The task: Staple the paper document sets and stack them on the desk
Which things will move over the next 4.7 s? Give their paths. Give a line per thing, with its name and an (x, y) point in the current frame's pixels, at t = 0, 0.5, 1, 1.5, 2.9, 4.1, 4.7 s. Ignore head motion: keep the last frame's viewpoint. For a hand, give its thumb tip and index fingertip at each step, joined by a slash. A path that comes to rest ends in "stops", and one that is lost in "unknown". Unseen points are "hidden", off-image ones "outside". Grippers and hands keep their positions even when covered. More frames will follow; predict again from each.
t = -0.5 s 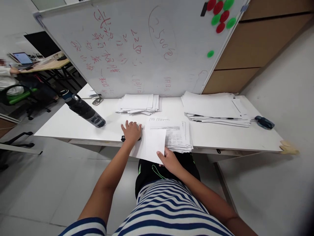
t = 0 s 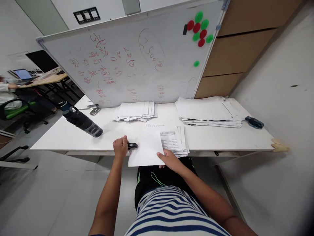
white paper set: (146, 149) (160, 145) (162, 139) stops
printed paper set: (133, 109) (133, 109) (133, 109) (133, 109) (134, 107) (140, 109) (163, 122)
black stapler: (130, 146) (131, 144) (130, 144) (129, 141) stops
left hand: (124, 137)/(128, 140) (122, 138)/(127, 143) (121, 139)/(127, 143) (121, 134)/(125, 139) (141, 116)/(140, 114) (139, 107)/(137, 108) (132, 123)/(130, 126)
right hand: (157, 152)/(155, 154) (174, 146)/(172, 148) (176, 139)/(175, 138) (188, 135)/(190, 134) (191, 133)/(191, 130) (191, 133)/(190, 130) (177, 136)/(174, 128)

